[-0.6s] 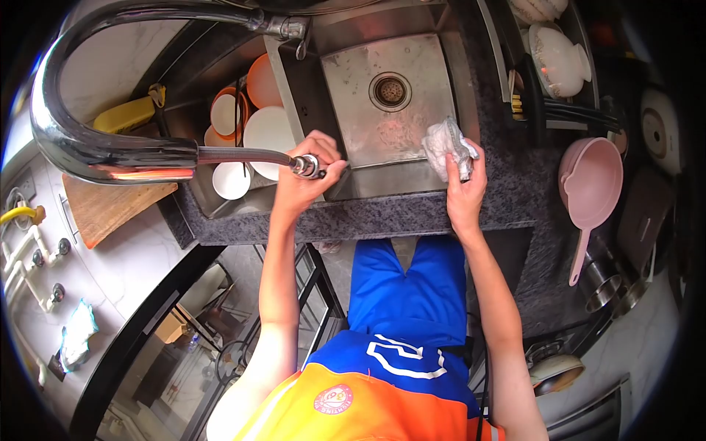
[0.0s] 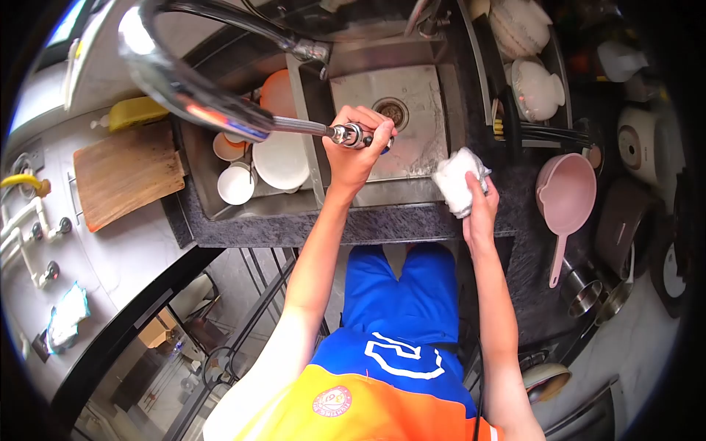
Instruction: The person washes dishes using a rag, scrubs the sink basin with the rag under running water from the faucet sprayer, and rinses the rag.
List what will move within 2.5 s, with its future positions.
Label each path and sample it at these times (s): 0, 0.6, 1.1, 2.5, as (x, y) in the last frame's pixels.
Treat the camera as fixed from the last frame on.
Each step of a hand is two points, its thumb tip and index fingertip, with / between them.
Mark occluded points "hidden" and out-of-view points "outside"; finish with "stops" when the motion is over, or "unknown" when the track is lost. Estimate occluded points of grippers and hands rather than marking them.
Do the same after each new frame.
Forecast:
white rag: (460, 180) (454, 203) (449, 220) (329, 219)
chrome pull-out faucet sprayer: (351, 136) (301, 131) (280, 131) (364, 125)
left hand: (391, 123)/(376, 128) (337, 123)/(317, 140) (311, 125)/(297, 136) (333, 156)/(351, 180)
right hand: (469, 173)/(466, 164) (464, 194)/(455, 180) (458, 214)/(455, 196) (324, 218)/(334, 203)

